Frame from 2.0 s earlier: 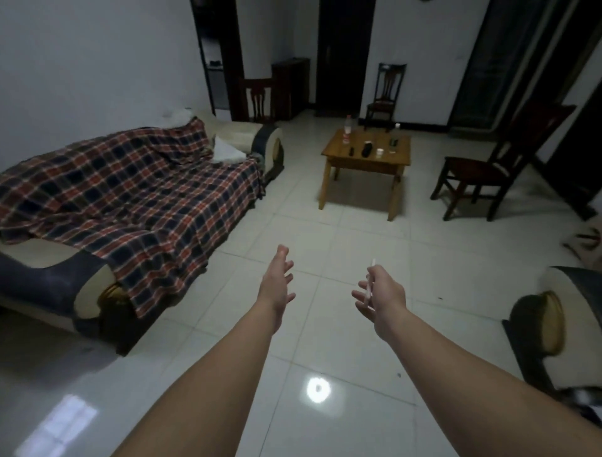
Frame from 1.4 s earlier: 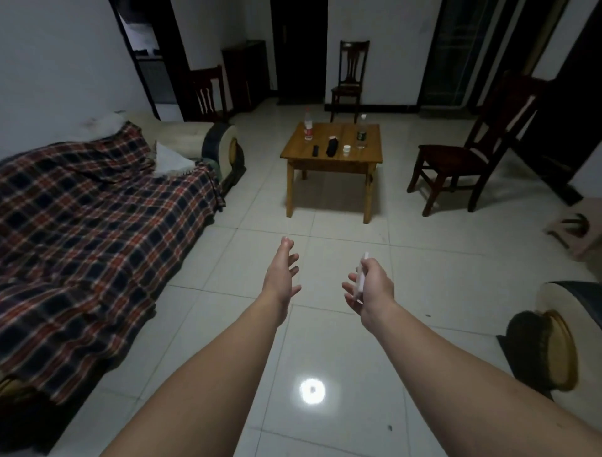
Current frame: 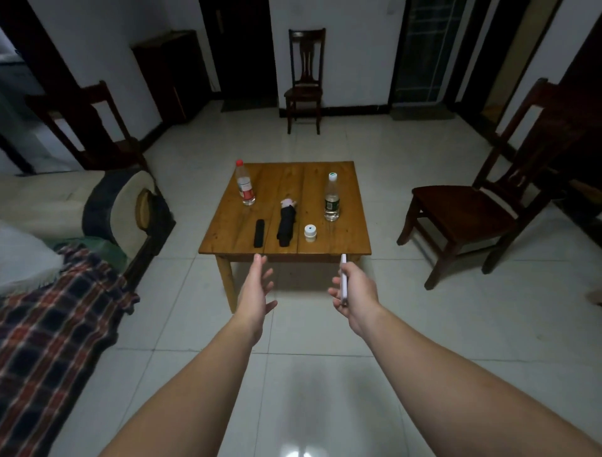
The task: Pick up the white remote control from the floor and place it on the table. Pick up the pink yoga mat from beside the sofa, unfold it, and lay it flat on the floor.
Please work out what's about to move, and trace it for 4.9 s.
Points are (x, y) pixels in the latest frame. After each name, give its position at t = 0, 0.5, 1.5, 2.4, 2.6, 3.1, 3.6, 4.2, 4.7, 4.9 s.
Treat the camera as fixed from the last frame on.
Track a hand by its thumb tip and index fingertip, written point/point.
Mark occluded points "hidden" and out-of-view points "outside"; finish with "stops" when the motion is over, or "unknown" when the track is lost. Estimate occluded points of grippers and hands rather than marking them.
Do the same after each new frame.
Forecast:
white remote control: (344, 280) (327, 214) (332, 236) hidden hidden hidden hidden hidden hidden hidden
left hand: (258, 253)/(265, 254) (268, 188)/(273, 195) (291, 204)/(291, 212) (198, 168)/(202, 181) (139, 172)/(142, 187) outside unknown
right hand: (343, 264)/(336, 274) (320, 205)/(327, 212) (325, 233)/(340, 231) (239, 182)/(240, 177) (182, 182)/(177, 178) (49, 298)/(35, 300) outside unknown

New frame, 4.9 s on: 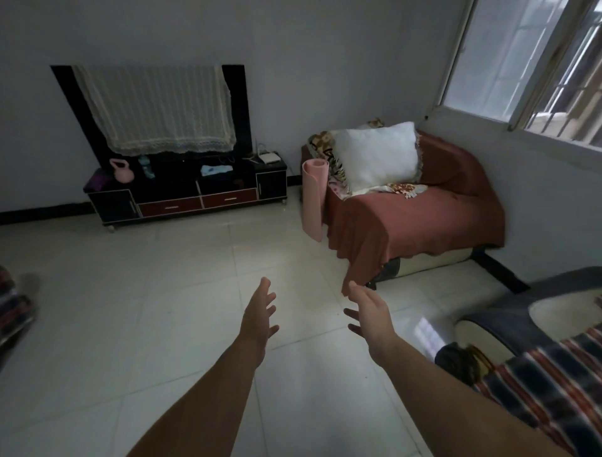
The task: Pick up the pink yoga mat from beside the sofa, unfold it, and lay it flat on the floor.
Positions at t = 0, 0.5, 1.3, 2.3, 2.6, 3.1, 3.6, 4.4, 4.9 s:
pink yoga mat: (314, 200) (314, 200) (314, 200) (314, 200) (319, 198) (327, 213) (317, 203) (285, 177) (270, 185)
left hand: (265, 280)/(271, 282) (283, 185)/(283, 193) (276, 139)/(277, 145) (299, 136)/(297, 143) (307, 153)/(299, 158) (314, 165)/(305, 169) (305, 160)/(301, 161) (279, 137)/(275, 137) (256, 131)/(255, 135)
right hand: (350, 284)/(346, 289) (330, 193)/(329, 198) (308, 143)/(308, 147) (321, 138)/(321, 145) (324, 148)/(325, 153) (318, 167)/(325, 167) (313, 158)/(320, 161) (291, 155)/(301, 142) (263, 146)/(268, 136)

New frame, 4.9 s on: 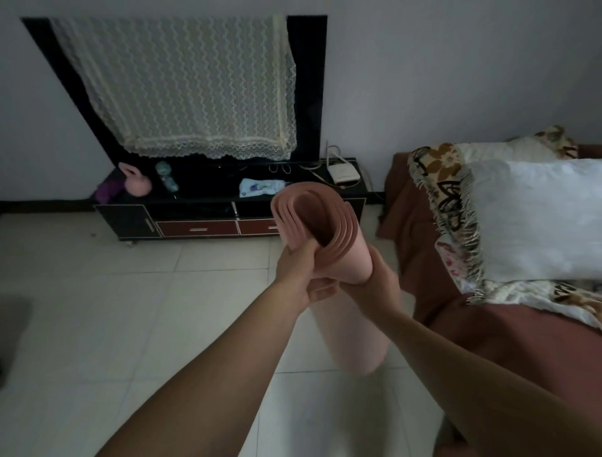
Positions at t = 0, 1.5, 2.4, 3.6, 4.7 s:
pink yoga mat: (337, 278) outside hidden outside outside

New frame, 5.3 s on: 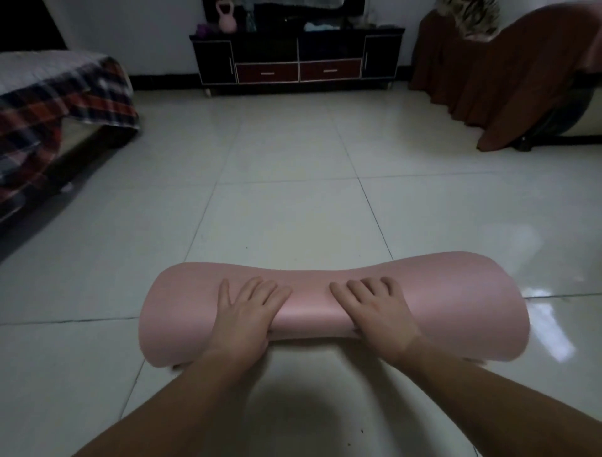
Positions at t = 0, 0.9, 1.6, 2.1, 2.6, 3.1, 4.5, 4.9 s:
pink yoga mat: (331, 305) (332, 331) (336, 372) (327, 366) (315, 359) (316, 349) (331, 225) (331, 225)
left hand: (262, 321)/(287, 281) (291, 306)/(281, 278) (295, 383)/(296, 309) (295, 355)/(291, 303) (288, 356)/(292, 306) (271, 367)/(287, 316) (291, 306)/(283, 267) outside/(284, 402)
right hand: (370, 336)/(343, 289) (342, 324)/(354, 282) outside outside (382, 353)/(363, 308) (381, 352)/(352, 319) (345, 283)/(346, 241) outside/(360, 381)

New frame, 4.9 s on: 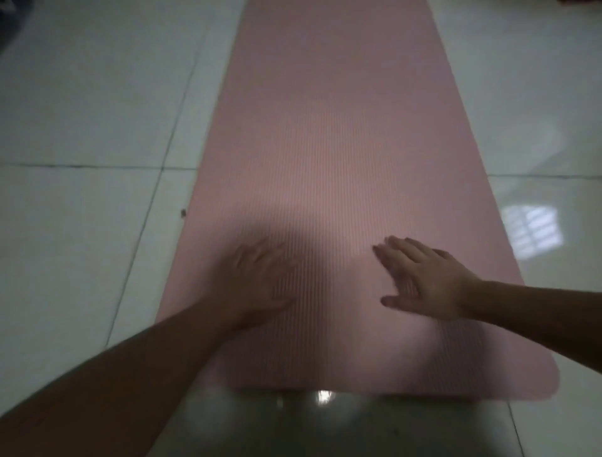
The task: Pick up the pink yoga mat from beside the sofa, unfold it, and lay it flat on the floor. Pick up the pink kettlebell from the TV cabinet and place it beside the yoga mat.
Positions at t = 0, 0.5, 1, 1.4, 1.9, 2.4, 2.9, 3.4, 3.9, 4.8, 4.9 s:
left hand: (304, 294)/(300, 253) (297, 388)/(317, 356) (314, 321)/(314, 279) outside unknown
right hand: (383, 299)/(380, 239) (411, 390)/(387, 349) (381, 335)/(370, 282) outside unknown

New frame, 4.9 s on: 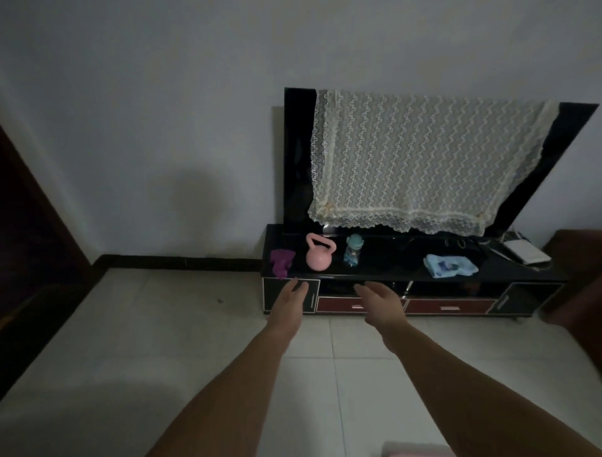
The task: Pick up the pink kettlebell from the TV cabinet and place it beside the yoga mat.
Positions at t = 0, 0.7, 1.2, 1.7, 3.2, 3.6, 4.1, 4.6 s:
pink kettlebell: (319, 254) (319, 254) (319, 254) (317, 252) (364, 381) (365, 410) (434, 367) (508, 337)
left hand: (303, 281)/(297, 276) (307, 207)/(304, 221) (296, 215)/(298, 223) (282, 225)/(284, 231) (408, 280)/(408, 294) (444, 319)/(442, 335) (486, 290)/(482, 305) (530, 257)/(524, 270)
right hand: (355, 286)/(362, 283) (335, 208)/(339, 215) (319, 225)/(320, 229) (310, 235)/(314, 243) (409, 355)/(376, 372) (416, 404)/(382, 407) (478, 349)/(447, 358) (552, 308)/(527, 329)

